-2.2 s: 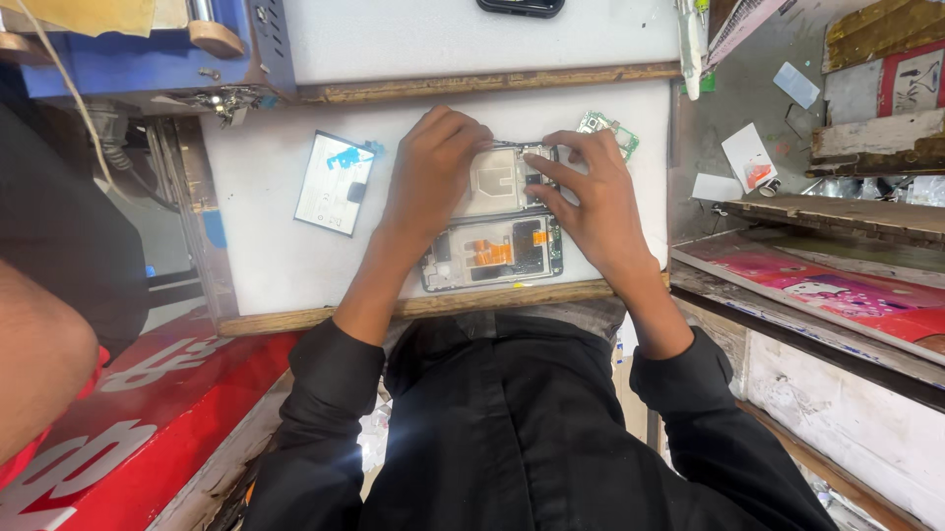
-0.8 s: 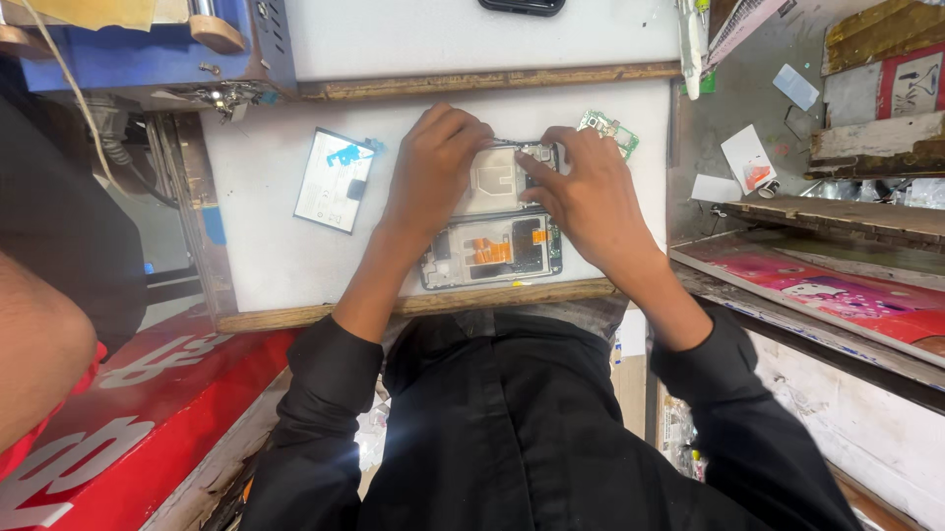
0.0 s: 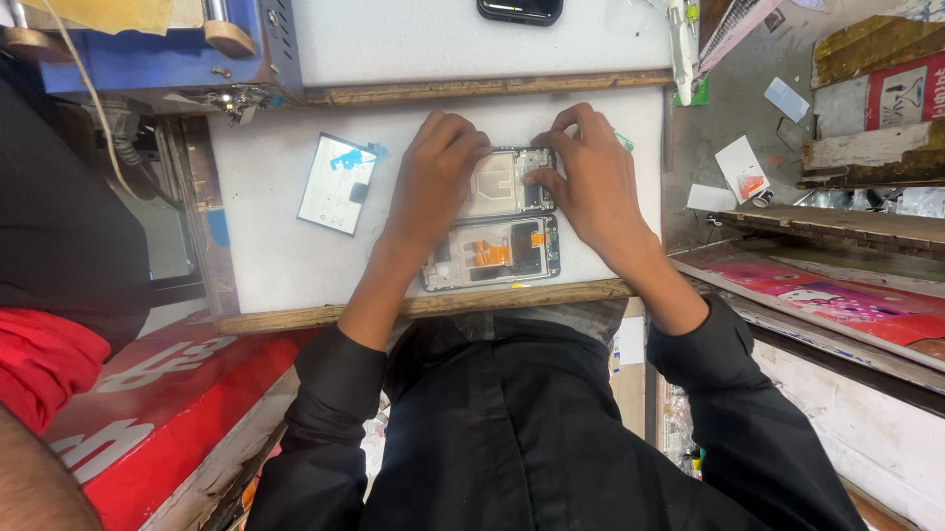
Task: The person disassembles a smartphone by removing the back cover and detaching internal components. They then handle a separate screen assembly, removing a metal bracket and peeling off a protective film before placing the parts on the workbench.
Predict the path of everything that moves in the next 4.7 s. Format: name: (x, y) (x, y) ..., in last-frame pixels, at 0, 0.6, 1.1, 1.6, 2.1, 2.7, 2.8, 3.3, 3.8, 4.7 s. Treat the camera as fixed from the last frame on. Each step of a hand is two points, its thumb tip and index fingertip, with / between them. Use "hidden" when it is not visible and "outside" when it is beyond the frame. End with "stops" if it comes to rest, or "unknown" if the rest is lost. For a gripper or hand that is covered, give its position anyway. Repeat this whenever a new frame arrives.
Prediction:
phone mid-frame with silver plate: (492, 183) (493, 189) (486, 194) (504, 204) (527, 262) (535, 299) (535, 305) (532, 296) (538, 220) (496, 187)
left hand: (485, 151)/(483, 144) (484, 161)/(482, 156) (464, 203)/(450, 149) (459, 187)/(457, 158) (470, 236)/(459, 204) (474, 287)/(465, 266) (474, 292)/(465, 275) (469, 274)/(459, 251) (517, 250)/(519, 198) (475, 197)/(481, 181)
right hand: (529, 177)/(538, 144) (531, 181)/(538, 149) (531, 190)/(532, 156) (548, 197)/(549, 147) (586, 242)/(588, 170) (598, 272)/(595, 199) (597, 278)/(591, 208) (598, 274)/(608, 191) (565, 215)/(592, 163) (528, 185)/(534, 158)

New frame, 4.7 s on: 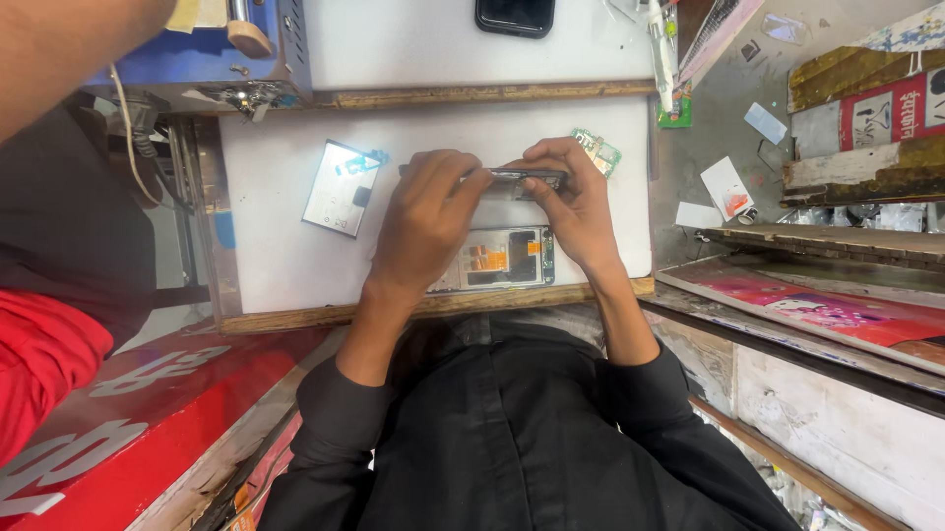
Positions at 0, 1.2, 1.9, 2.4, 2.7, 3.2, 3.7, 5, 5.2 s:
phone mid-frame with silver plate: (495, 181) (498, 183) (498, 183) (500, 182) (496, 181) (497, 182) (496, 186) (531, 306) (531, 315)
left hand: (474, 189)/(481, 173) (488, 197)/(493, 178) (470, 204)/(489, 178) (475, 208)/(491, 177) (486, 202)/(490, 180) (489, 193)/(492, 183) (484, 201)/(483, 186) (549, 340)/(570, 347) (552, 352)/(571, 363)
right hand: (525, 182)/(530, 156) (518, 188)/(527, 158) (535, 182)/(525, 167) (527, 184)/(515, 167) (532, 186)/(516, 168) (541, 198)/(522, 182) (532, 190)/(506, 174) (595, 332)/(619, 336) (598, 344)/(613, 350)

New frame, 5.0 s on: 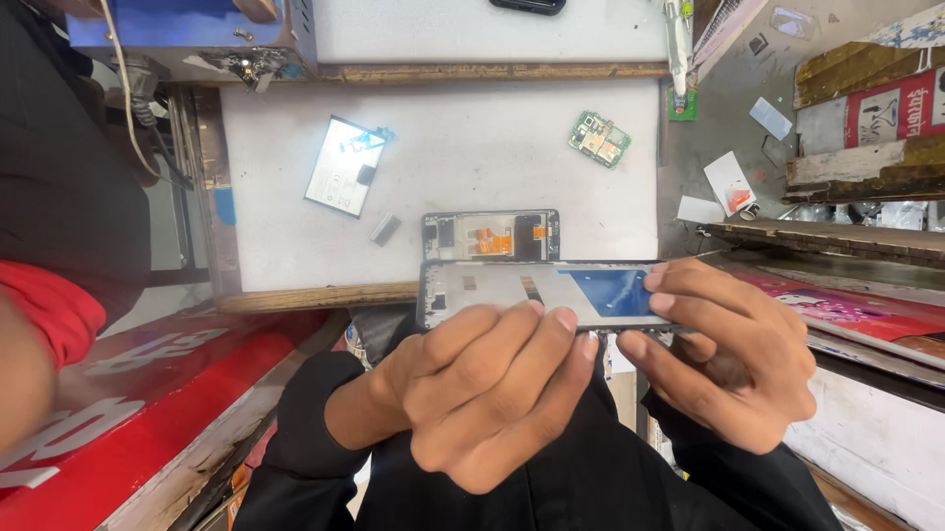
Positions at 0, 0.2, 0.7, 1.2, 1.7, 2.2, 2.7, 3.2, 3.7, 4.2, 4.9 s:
phone mid-frame with silver plate: (543, 294) (543, 303) (551, 313) (532, 305) (516, 303) (525, 312) (536, 309) (527, 292) (590, 225) (593, 225) (611, 193)
left hand: (563, 328)/(585, 336) (565, 341)/(586, 352) (571, 351)/(582, 366) (569, 327)/(585, 351) (539, 333)/(560, 341) (550, 336)/(563, 354) (570, 350)/(576, 351) (548, 318)/(568, 315) (491, 340)/(487, 262) (404, 314)/(462, 199) (431, 167)/(452, 144)
right hand: (605, 324)/(632, 328) (608, 336)/(625, 342) (601, 349)/(635, 351) (620, 351)/(655, 339) (652, 332)/(630, 325) (626, 336)/(647, 337) (632, 340)/(663, 338) (657, 319)/(635, 305) (712, 256)/(694, 244) (700, 244)/(688, 235) (715, 229)/(709, 225)

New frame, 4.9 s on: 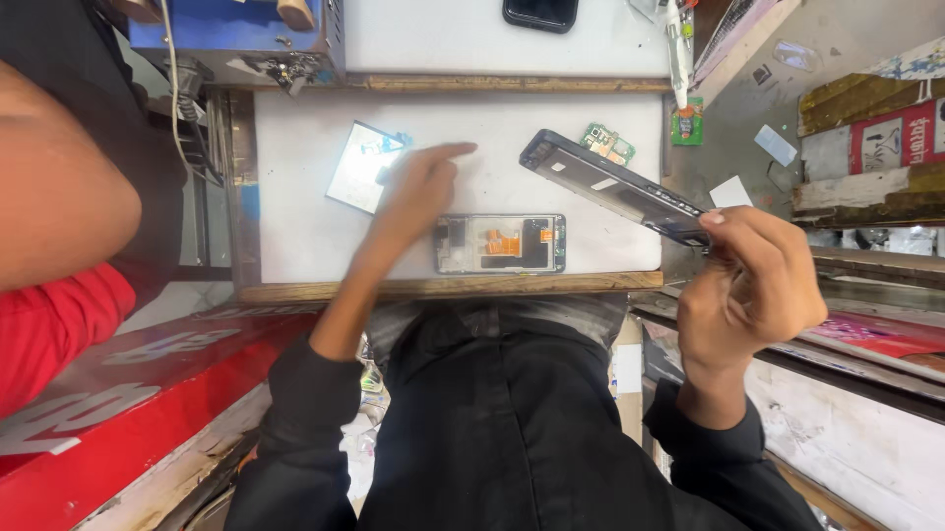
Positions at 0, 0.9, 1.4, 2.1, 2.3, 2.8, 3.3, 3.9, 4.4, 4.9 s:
phone mid-frame with silver plate: (623, 190) (612, 196) (573, 210) (550, 219) (546, 220) (548, 230) (567, 233) (598, 251) (596, 256) (588, 240)
left hand: (450, 170)/(471, 150) (450, 206)/(448, 156) (468, 201)/(432, 140) (561, 228)/(449, 188) (554, 234)/(447, 195) (554, 239)/(445, 199) (534, 222)/(501, 172) (557, 247)/(593, 209) (566, 247)/(586, 210) (559, 238)/(622, 201)
right hand: (723, 225)/(717, 219) (713, 226)/(705, 220) (685, 228)/(698, 235) (620, 246)/(648, 204) (625, 248)/(643, 216) (623, 246)/(652, 235) (626, 224)/(656, 186) (647, 230)/(657, 209) (638, 239)/(653, 215) (628, 222)/(631, 204)

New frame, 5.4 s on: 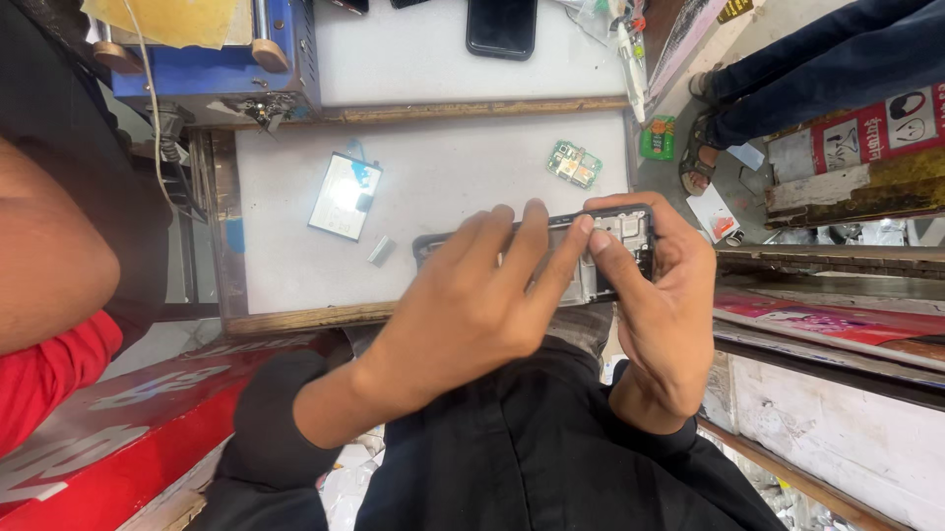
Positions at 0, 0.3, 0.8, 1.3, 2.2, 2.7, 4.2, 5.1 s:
phone mid-frame with silver plate: (554, 260) (549, 264) (559, 270) (554, 263) (535, 238) (491, 182) (470, 185) (470, 185)
phone screen assembly with orange flex cable: (478, 267) (478, 267) (478, 267) (478, 267) (478, 267) (478, 267) (506, 258) (535, 286)
left hand: (534, 270)/(572, 210) (528, 266)/(562, 219) (540, 285)/(559, 240) (560, 235)/(553, 221) (509, 266)/(518, 234) (479, 213)/(473, 112) (453, 292)/(438, 261) (517, 245)/(531, 224)
right hand: (592, 235)/(591, 210) (576, 236)/(573, 217) (571, 239)/(569, 223) (572, 238)/(569, 216) (590, 238)/(582, 227) (514, 175)/(533, 121) (565, 235)/(557, 201) (598, 257)/(541, 237)

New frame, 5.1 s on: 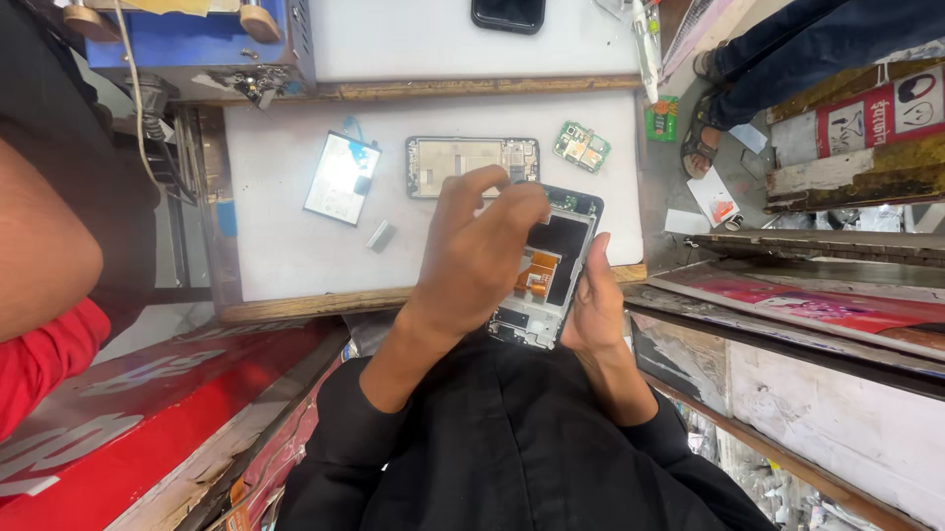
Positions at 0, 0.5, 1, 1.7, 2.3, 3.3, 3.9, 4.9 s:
phone screen assembly with orange flex cable: (546, 267) (547, 267) (543, 270) (544, 270) (536, 275) (579, 267) (575, 285) (569, 276)
left hand: (526, 225)/(542, 203) (538, 226)/(554, 196) (541, 224)/(556, 188) (528, 221)/(542, 198) (540, 236)/(554, 185) (551, 220)/(559, 181) (533, 237)/(543, 212) (547, 228)/(559, 199)
right hand: (605, 239)/(547, 218) (604, 237)/(547, 212) (594, 232)/(535, 215) (599, 237)/(540, 219) (584, 216)/(523, 207) (622, 210)/(560, 211) (617, 222)/(551, 242) (614, 218)/(562, 215)

